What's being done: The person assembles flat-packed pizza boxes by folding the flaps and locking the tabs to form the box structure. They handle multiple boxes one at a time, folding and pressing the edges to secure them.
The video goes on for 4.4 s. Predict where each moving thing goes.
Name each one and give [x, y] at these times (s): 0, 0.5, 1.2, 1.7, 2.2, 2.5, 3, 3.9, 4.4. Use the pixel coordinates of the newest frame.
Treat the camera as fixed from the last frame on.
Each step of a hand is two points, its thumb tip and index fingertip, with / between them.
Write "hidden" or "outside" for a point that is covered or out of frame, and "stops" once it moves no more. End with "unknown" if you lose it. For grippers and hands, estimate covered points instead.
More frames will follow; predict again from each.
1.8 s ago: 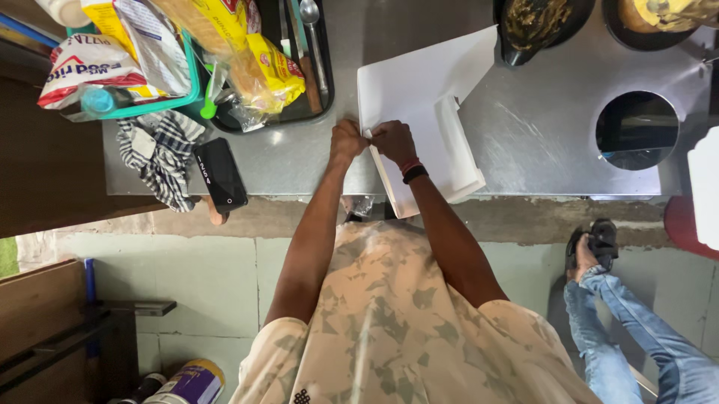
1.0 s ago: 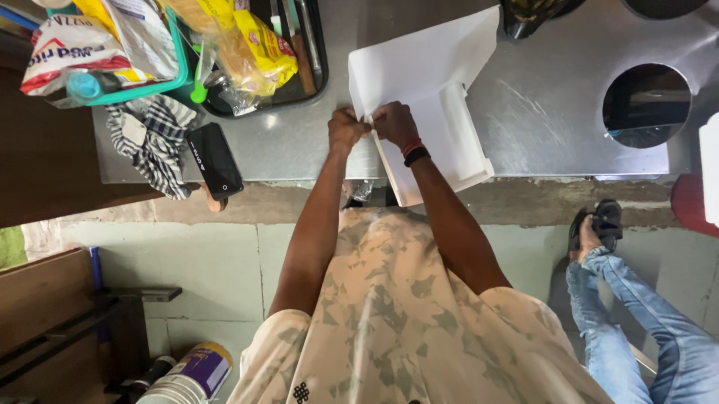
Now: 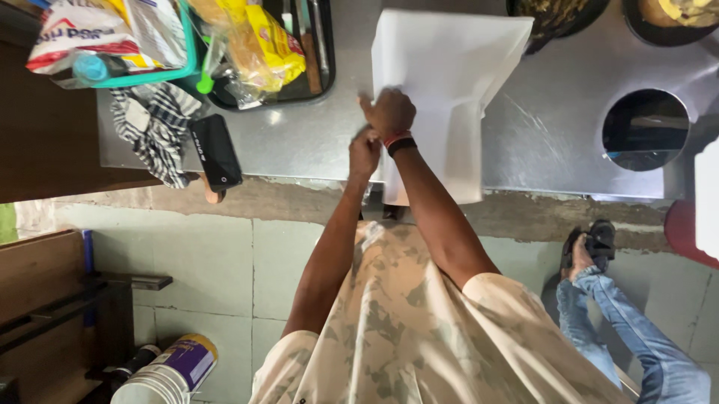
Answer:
white and red pizza box: [436, 101] [455, 90] [469, 114] [467, 115] [469, 115] [461, 105] [463, 89] [486, 114] [487, 117]
left hand: [377, 137]/[379, 128] [396, 123]/[388, 118] [401, 110]/[397, 109] [408, 101]/[398, 103] [412, 97]/[402, 103] [402, 100]/[398, 87] [390, 105]/[390, 93] [416, 108]/[417, 96] [416, 112]/[419, 102]
right hand: [362, 97]/[383, 104] [388, 101]/[395, 105] [422, 87]/[422, 91] [425, 84]/[432, 84] [410, 87]/[418, 93] [456, 105]/[463, 111] [396, 109]/[408, 108] [435, 88]/[440, 86] [433, 96]/[438, 97]

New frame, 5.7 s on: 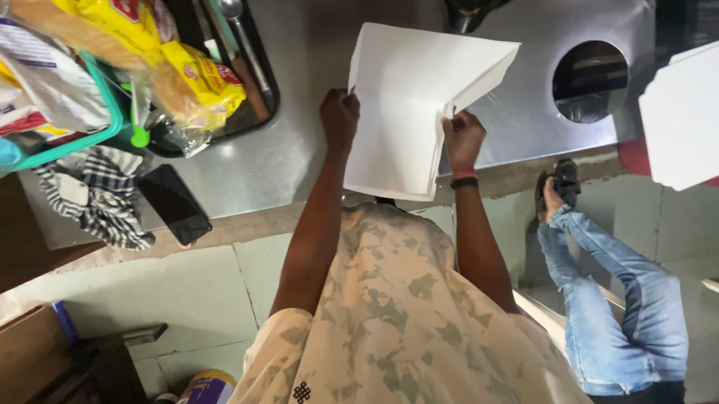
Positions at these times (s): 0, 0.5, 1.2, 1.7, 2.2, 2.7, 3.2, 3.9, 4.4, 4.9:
white and red pizza box: [404, 103] [398, 104] [394, 102] [398, 100] [400, 129] [392, 147] [397, 160] [420, 170] [393, 170] [386, 173]
left hand: [353, 93]/[350, 94] [346, 99]/[343, 101] [312, 89]/[311, 81] [357, 59]/[342, 29] [345, 130]/[353, 103] [351, 182]/[346, 133] [351, 136]/[349, 125] [403, 171]/[383, 133] [350, 156]/[336, 136] [336, 149]/[336, 138]
right hand: [443, 120]/[453, 121] [447, 110]/[451, 112] [488, 81]/[475, 82] [465, 87]/[467, 81] [463, 134]/[459, 105] [465, 143]/[454, 129] [435, 139]/[439, 131] [449, 151]/[445, 134] [422, 151]/[429, 131] [419, 147]/[421, 132]

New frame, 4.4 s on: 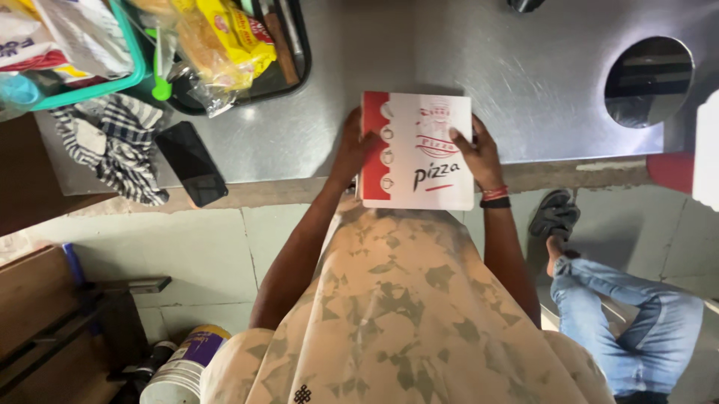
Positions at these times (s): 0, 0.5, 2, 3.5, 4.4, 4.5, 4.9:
white and red pizza box: [417, 150] [410, 153] [413, 154] [418, 120] [409, 93] [412, 96] [425, 99]
left hand: [374, 130]/[362, 106] [361, 120]/[362, 108] [356, 125]/[357, 114] [336, 134]/[348, 117] [357, 121]/[355, 109] [363, 126]/[354, 112] [372, 130]/[365, 135]
right hand: [452, 134]/[462, 113] [450, 129]/[454, 113] [465, 118]/[458, 128] [496, 152]/[485, 130] [469, 120]/[462, 117] [462, 124]/[464, 117] [472, 127]/[472, 122]

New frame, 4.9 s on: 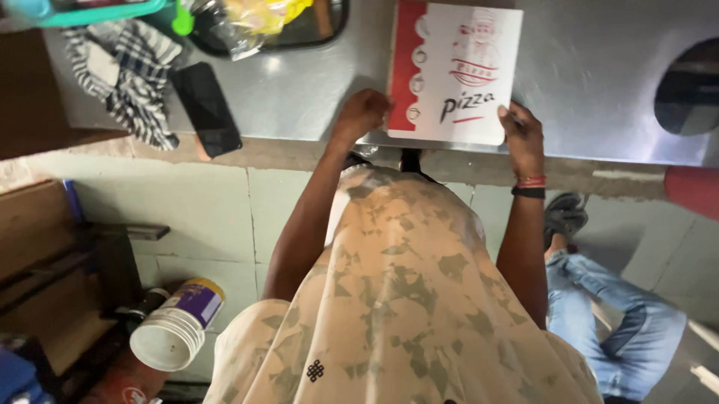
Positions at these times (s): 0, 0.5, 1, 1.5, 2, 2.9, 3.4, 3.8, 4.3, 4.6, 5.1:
white and red pizza box: [454, 74] [461, 74] [460, 74] [460, 75] [462, 75] [453, 73] [446, 85] [444, 75] [449, 67] [445, 49] [451, 32]
left hand: [395, 102]/[385, 108] [402, 104]/[391, 116] [400, 103]/[389, 114] [400, 105]/[394, 116] [398, 98]/[391, 114] [398, 100]/[387, 110] [390, 109]/[384, 116] [387, 103]/[383, 107] [391, 94]/[386, 102] [383, 63]/[380, 72] [381, 5]/[382, 34]
right hand: [500, 110]/[500, 105] [504, 113]/[502, 111] [502, 117]/[502, 119] [508, 114]/[505, 116] [513, 113]/[508, 114] [503, 107]/[500, 108] [495, 120]/[491, 118] [494, 113]/[491, 114] [506, 99]/[500, 96] [519, 77]/[508, 70] [542, 39]/[520, 44]

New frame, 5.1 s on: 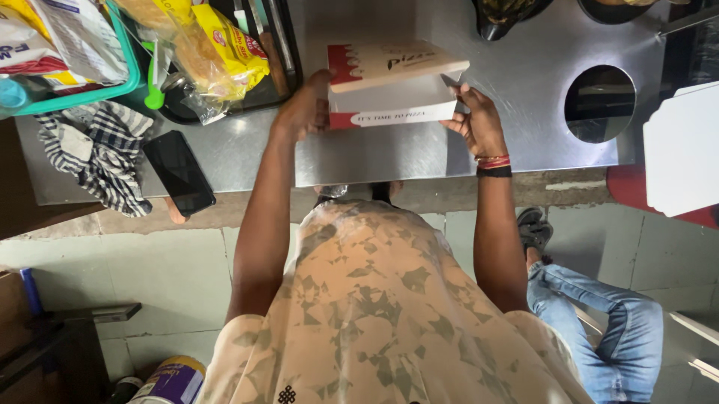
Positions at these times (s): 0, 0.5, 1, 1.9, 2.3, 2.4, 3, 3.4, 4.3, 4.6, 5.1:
white and red pizza box: [393, 85] [393, 87] [393, 91] [425, 98] [398, 96] [392, 96] [361, 101] [358, 100] [390, 144] [390, 144] [403, 150]
left hand: [331, 71]/[336, 92] [330, 70]/[334, 97] [329, 76]/[336, 92] [362, 106]/[364, 109] [349, 103]/[339, 101] [343, 107]/[334, 100] [321, 155]/[314, 128] [322, 151]/[315, 122] [342, 149]/[335, 127] [349, 125]/[325, 103] [387, 151]/[393, 127]
right hand: [466, 85]/[451, 90] [487, 66]/[459, 72] [464, 63]/[448, 62] [507, 101]/[480, 90] [469, 115]/[461, 101] [462, 114]/[452, 105] [395, 162]/[417, 128] [391, 162]/[421, 122] [446, 157]/[450, 135] [437, 159]/[436, 148] [437, 140]/[420, 134]

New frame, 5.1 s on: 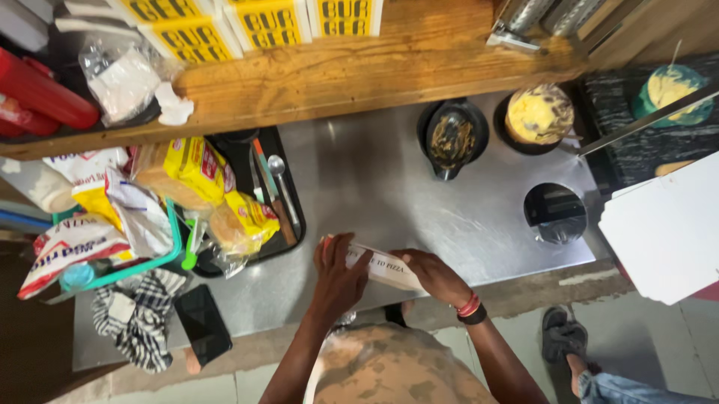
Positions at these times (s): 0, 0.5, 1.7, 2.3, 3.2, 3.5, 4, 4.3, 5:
white and red pizza box: [380, 269] [383, 267] [381, 270] [379, 267] [390, 282] [382, 274] [392, 273] stops
left hand: [367, 273]/[368, 253] [390, 288]/[382, 250] [398, 292]/[392, 251] [395, 285]/[384, 245] [395, 291]/[386, 253] [397, 288]/[388, 250] [386, 276]/[370, 241] [382, 271]/[368, 240] [383, 279]/[365, 240]
right hand: [406, 257]/[392, 254] [402, 260]/[392, 252] [420, 266]/[416, 261] [429, 267]/[413, 259] [408, 282]/[416, 271] [409, 285]/[422, 265] [400, 283]/[412, 252] [403, 280]/[412, 249] [387, 283]/[390, 252]

